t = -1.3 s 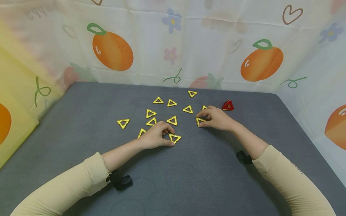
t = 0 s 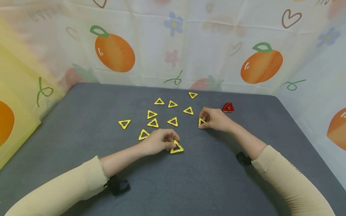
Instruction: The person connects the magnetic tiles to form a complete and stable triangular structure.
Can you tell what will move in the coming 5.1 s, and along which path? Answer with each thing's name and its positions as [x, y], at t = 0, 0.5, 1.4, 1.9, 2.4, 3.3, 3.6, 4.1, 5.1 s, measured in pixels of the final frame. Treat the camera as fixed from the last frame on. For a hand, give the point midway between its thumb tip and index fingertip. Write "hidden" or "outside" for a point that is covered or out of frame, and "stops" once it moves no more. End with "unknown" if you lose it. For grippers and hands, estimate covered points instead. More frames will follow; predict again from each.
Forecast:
yellow and red triangular magnetic tile: [177, 148] [176, 162] stops
yellow and red triangular magnetic tile: [202, 123] [202, 122] [202, 123] [202, 122] [202, 122] [196, 128] [190, 140] [185, 153] [182, 155]
left hand: [174, 144] [174, 156] [171, 161] stops
right hand: [195, 123] [196, 123] [196, 123] [196, 123] [196, 123] [193, 125] [189, 136] [184, 149] [178, 155]

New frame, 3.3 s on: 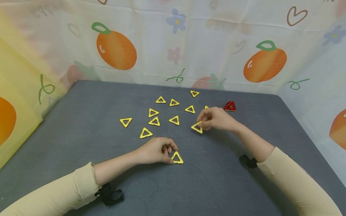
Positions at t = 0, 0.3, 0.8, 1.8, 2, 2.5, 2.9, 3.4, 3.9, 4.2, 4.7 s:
yellow and red triangular magnetic tile: [198, 127] [192, 139] [187, 152] [183, 154] stops
left hand: [172, 157] [172, 157] [172, 157] [171, 158] [171, 158] [171, 158] [171, 156] [170, 146] [158, 128] [145, 119] [124, 119]
right hand: [195, 124] [190, 135] [186, 148] [179, 154] [178, 155] [176, 157] stops

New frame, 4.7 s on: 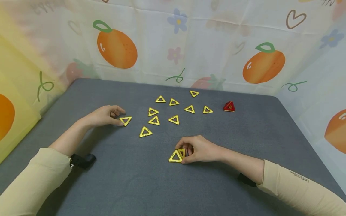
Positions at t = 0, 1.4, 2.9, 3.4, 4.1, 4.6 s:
yellow and red triangular magnetic tile: [125, 121] [125, 119] [163, 136] [169, 146] [172, 152] [173, 153]
left hand: [124, 118] [125, 120] [160, 135] [167, 146] [168, 152] [170, 154]

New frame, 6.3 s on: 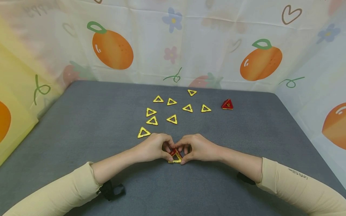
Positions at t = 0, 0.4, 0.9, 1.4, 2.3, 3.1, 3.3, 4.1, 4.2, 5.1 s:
yellow and red triangular magnetic tile: [143, 133] [143, 133] [143, 133] [143, 133] [144, 133] [149, 133] [152, 136] [168, 151] [169, 155] [174, 158]
left hand: [171, 155] [170, 154] [163, 145] [140, 126] [140, 131] [146, 134] [150, 137] [167, 148] [169, 150] [173, 156]

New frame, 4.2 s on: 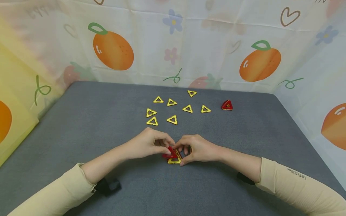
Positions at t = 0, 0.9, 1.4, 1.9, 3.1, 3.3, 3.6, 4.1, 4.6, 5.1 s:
yellow and red triangular magnetic tile: [175, 160] [174, 161] [174, 161] [175, 160] [196, 131] [205, 126] [217, 121] [233, 119] [234, 120] [235, 121]
yellow and red triangular magnetic tile: [178, 156] [179, 156] [179, 156] [178, 156] [198, 128] [207, 122] [220, 117] [236, 115] stops
yellow and red triangular magnetic tile: hidden hidden hidden [173, 155] [194, 127] [202, 122] [214, 117] [230, 115] [232, 116] [232, 117]
yellow and red triangular magnetic tile: [170, 154] [174, 158] [175, 158] [175, 157] [196, 129] [205, 124] [218, 119] [233, 117] [235, 118] [235, 119]
left hand: [169, 150] [173, 156] [170, 156] [169, 160] [190, 132] [198, 126] [210, 121] [226, 119] [228, 121] [228, 122]
right hand: [173, 157] [173, 157] [174, 157] [176, 159] [195, 132] [204, 126] [217, 121] [232, 119] stops

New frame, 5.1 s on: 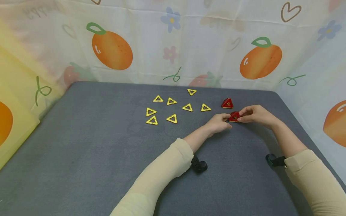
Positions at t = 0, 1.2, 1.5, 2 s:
left hand: [228, 120] [191, 104] [164, 106] unknown
right hand: [234, 119] [219, 102] [208, 101] unknown

